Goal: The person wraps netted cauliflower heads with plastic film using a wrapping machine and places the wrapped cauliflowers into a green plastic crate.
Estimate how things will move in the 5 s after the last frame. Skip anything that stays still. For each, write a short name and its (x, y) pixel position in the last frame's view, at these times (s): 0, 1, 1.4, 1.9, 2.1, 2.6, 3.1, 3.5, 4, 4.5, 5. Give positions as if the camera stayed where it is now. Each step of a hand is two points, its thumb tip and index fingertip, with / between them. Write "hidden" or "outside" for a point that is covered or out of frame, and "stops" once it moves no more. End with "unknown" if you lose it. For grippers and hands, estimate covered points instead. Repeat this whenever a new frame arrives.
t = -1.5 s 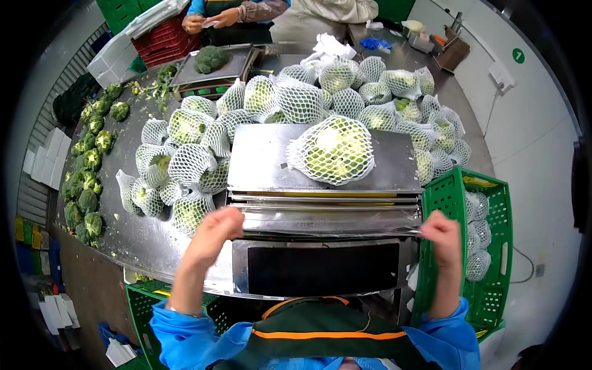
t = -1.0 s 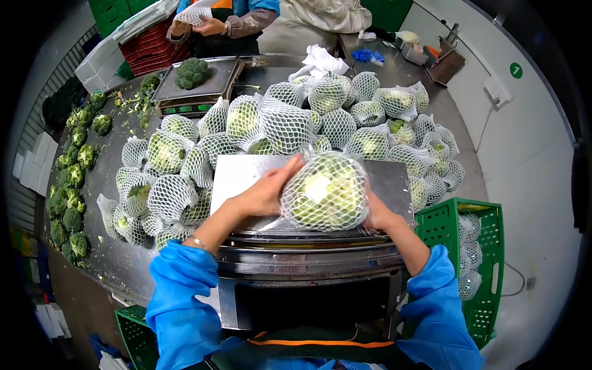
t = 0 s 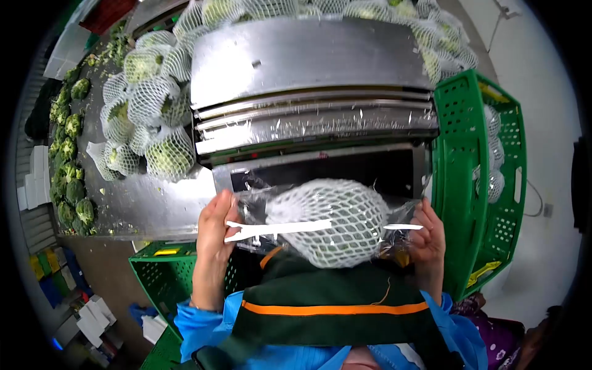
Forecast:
netted cauliflower head: (328, 223) (486, 209) (481, 193) (481, 193) (481, 193) hidden hidden hidden hidden hidden hidden
netted cauliflower head: (270, 6) (270, 6) (271, 1) (330, 44) (318, 54) (315, 53) (315, 53) (349, 95) (333, 200) (328, 244) (501, 240)
left hand: (227, 190)/(231, 205) (343, 9)/outside outside (313, 92)/(327, 85) (316, 97)/(292, 28) (250, 124)/(237, 135) (219, 48)/(245, 11) (292, 140)/(300, 77) (273, 217)/(268, 207) (315, 235)/(316, 228) (475, 210)/(493, 169)
right hand: (427, 198)/(424, 206) (499, 215)/(489, 202) (505, 196)/(502, 194) (365, 22)/(365, 20) (350, 25)/(344, 12) (399, 115)/(402, 121) (388, 26)/outside (379, 105)/(375, 55) (405, 206)/(394, 206) (349, 225)/(344, 232) (502, 235)/(491, 218)

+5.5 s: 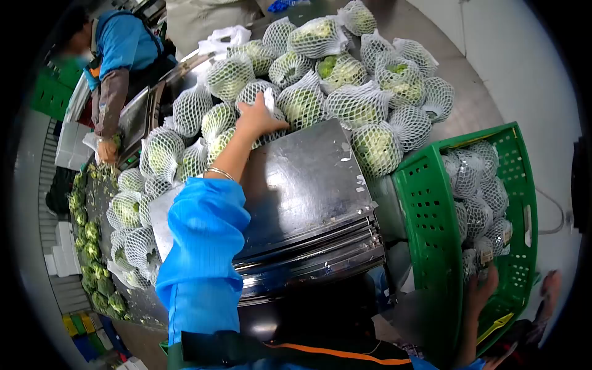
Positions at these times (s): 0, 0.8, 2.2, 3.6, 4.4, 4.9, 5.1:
netted cauliflower head: (263, 116) (193, 243) (305, 326) (508, 289) (498, 273) stops
netted cauliflower head: hidden (262, 124) (262, 124) (262, 124) (227, 92) (230, 200) (231, 189)
left hand: (287, 126)/(256, 100) (191, 296)/(183, 281) (238, 360)/(245, 341) (330, 255)/(335, 224) (189, 98)/(212, 101) (179, 295)/(187, 279) (193, 298)/(185, 299)
right hand: (473, 273)/(479, 263) (330, 270)/(340, 257) (315, 355)/(309, 325) (508, 326)/(510, 305) (513, 259)/(518, 242) (235, 279)/(219, 243) (329, 265)/(352, 261)

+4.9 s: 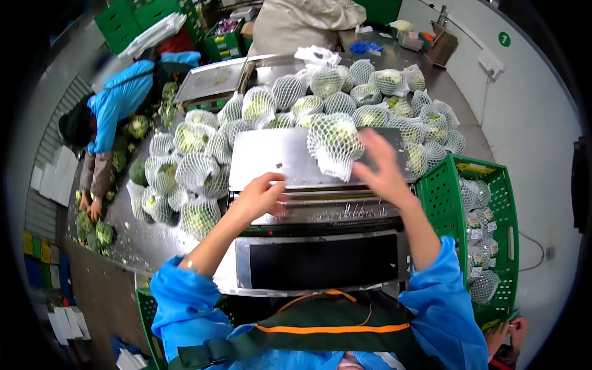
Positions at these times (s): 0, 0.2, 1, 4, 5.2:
netted cauliflower head: (259, 105) (259, 105) (259, 105) (256, 100) (311, 139)
left hand: (283, 184)/(284, 181) (258, 214)/(244, 217) (306, 147)/(312, 118) (268, 106)/(259, 78) (223, 112)/(231, 104)
right hand: (356, 168)/(361, 139) (385, 206)/(398, 209) (344, 166)/(351, 118) (463, 247)/(467, 244) (386, 109)/(380, 106)

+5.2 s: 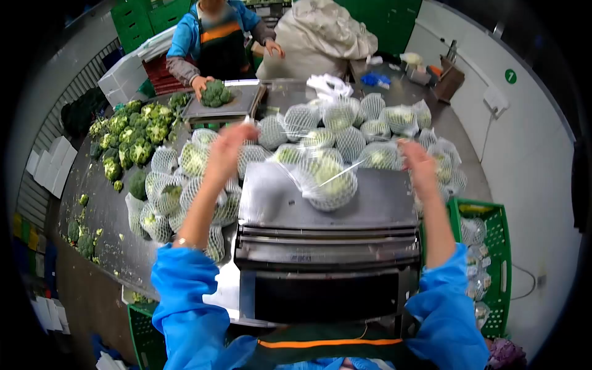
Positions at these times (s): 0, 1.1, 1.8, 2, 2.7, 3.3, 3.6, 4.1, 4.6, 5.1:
netted cauliflower head: (328, 180) (326, 297) (346, 338) (453, 330) (456, 325) hidden hidden hidden hidden hidden
netted cauliflower head: hidden hidden hidden hidden hidden (326, 163) (329, 147) (349, 156) stops
netted cauliflower head: hidden hidden hidden hidden hidden (296, 64) (296, 64) (321, 129) (316, 122) (346, 198)
left hand: (243, 145)/(252, 138) (276, 291)/(279, 296) (331, 304)/(334, 310) (427, 349)/(446, 314) (337, 212)/(338, 197) (339, 172)/(340, 153) (325, 133)/(332, 123) (323, 154)/(313, 122) (322, 135)/(322, 110) (310, 251)/(317, 227)
right hand: (404, 157)/(399, 154) (381, 303)/(374, 305) (399, 331)/(366, 318) (465, 319)/(456, 305) (451, 326)/(444, 327) (453, 303)/(461, 298) (456, 294)/(460, 293) (443, 258)/(446, 251) (444, 283)/(447, 277) (405, 237)/(409, 232)

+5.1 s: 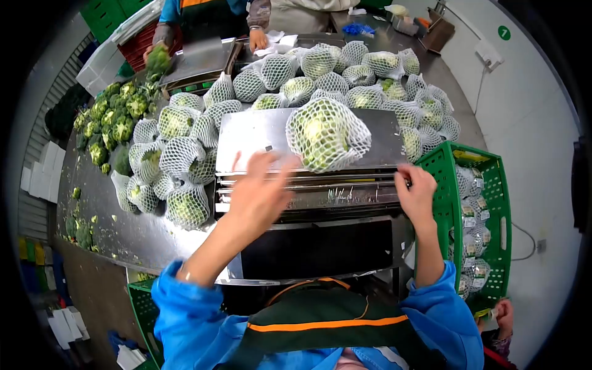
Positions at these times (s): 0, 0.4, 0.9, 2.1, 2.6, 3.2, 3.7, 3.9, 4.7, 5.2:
netted cauliflower head: (326, 135) (326, 135) (318, 135) (307, 296) (369, 288) (491, 287) (224, 236) (148, 317) (166, 307) (166, 307)
netted cauliflower head: hidden hidden hidden hidden hidden hidden (165, 74) (165, 74) (173, 127) (312, 139)
left hand: (286, 195)/(290, 167) (237, 197)/(235, 205) (273, 154)/(277, 103) (269, 286)/(274, 292) (374, 257)/(383, 240) (312, 146)/(310, 131) (212, 280)/(200, 249) (153, 320)/(148, 330) (139, 310)/(130, 317) (240, 195)/(226, 196)
right hand: (394, 179)/(398, 173) (377, 200)/(382, 204) (333, 154)/(329, 128) (350, 285)/(344, 285) (414, 313)/(388, 270) (493, 293)/(487, 269) (312, 256)/(302, 217) (267, 150)/(260, 135) (197, 111)/(200, 109) (387, 166)/(400, 167)

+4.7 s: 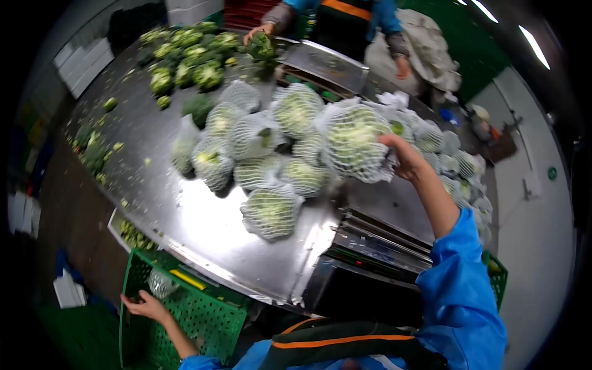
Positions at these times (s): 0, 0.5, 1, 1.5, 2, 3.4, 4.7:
netted cauliflower head: (356, 141) (447, 223) (447, 223) (449, 220) (396, 320) (215, 344) (166, 280)
left hand: (140, 290)/(123, 293) (380, 242)/(367, 236) (423, 226)/(416, 245) (411, 229)/(433, 193) (366, 333)/(368, 328) (227, 357)/(186, 325) (163, 285)/(156, 297)
right hand: (381, 142)/(370, 136) (463, 257)/(464, 259) (495, 278)/(494, 280) (452, 232)/(448, 207) (409, 334)/(405, 330) (283, 363)/(267, 327) (233, 262)/(232, 244)

